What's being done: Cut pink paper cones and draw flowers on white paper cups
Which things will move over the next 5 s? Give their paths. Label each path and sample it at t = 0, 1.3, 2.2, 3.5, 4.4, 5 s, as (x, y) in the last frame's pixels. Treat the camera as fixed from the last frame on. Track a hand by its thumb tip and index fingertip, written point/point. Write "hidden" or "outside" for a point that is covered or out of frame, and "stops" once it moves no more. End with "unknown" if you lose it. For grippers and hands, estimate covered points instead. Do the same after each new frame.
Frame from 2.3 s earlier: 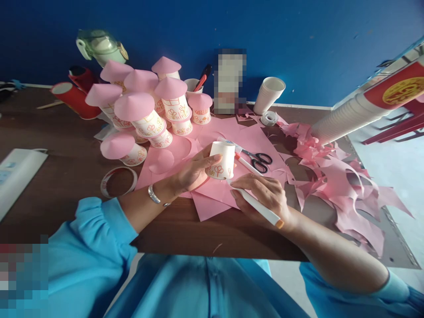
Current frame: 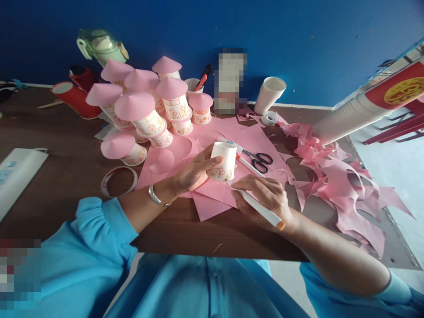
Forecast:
left hand: (224, 157)/(235, 149) (215, 145)/(231, 142) (224, 154)/(236, 151) (223, 156)/(235, 150) stops

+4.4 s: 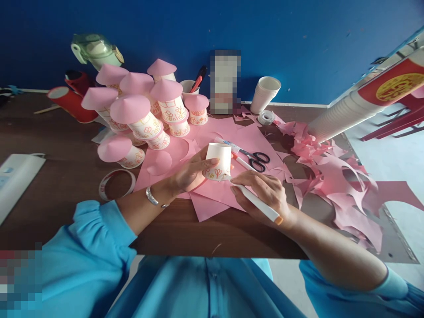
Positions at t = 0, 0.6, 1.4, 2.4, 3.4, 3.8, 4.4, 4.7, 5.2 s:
white marker with orange end: (256, 202) (258, 205) (259, 204) (257, 206) (263, 206) (264, 207) (254, 206) (251, 205) (249, 204)
left hand: (220, 159)/(232, 150) (219, 159)/(232, 150) (219, 159)/(232, 150) (219, 161)/(230, 148) (219, 159)/(232, 149) (213, 148)/(229, 142) (222, 154)/(234, 150) stops

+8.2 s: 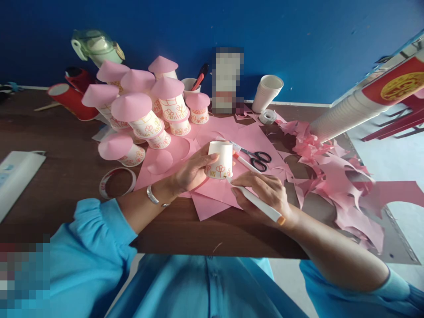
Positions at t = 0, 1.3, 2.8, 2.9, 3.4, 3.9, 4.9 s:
left hand: (220, 154)/(236, 146) (220, 155)/(232, 144) (211, 147)/(231, 147) (215, 153)/(230, 149) (213, 144)/(228, 145) (218, 151)/(230, 150) (217, 148)/(234, 149)

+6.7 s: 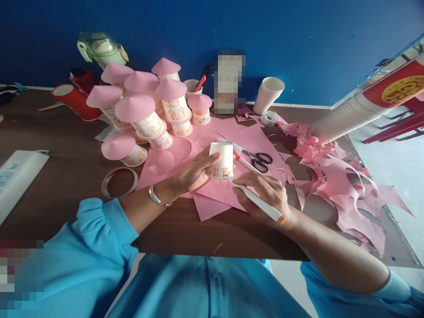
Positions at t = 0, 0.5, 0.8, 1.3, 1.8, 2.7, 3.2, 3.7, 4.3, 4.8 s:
left hand: (220, 153)/(233, 147) (220, 151)/(233, 150) (222, 152)/(235, 149) (222, 154)/(236, 149) (223, 158)/(234, 149) (221, 153)/(231, 148) (222, 154)/(234, 148) (222, 157)/(233, 150) (223, 156)/(234, 150) (224, 160)/(235, 149)

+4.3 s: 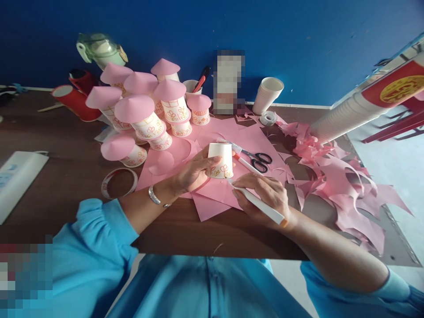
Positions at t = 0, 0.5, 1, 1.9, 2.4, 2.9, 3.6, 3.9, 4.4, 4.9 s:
left hand: (222, 157)/(233, 151) (224, 161)/(234, 149) (223, 159)/(232, 145) (222, 156)/(230, 141) (222, 158)/(230, 143) (222, 158)/(231, 144) (225, 163)/(233, 146) (222, 159)/(230, 144) (221, 154)/(229, 148) (221, 157)/(232, 145)

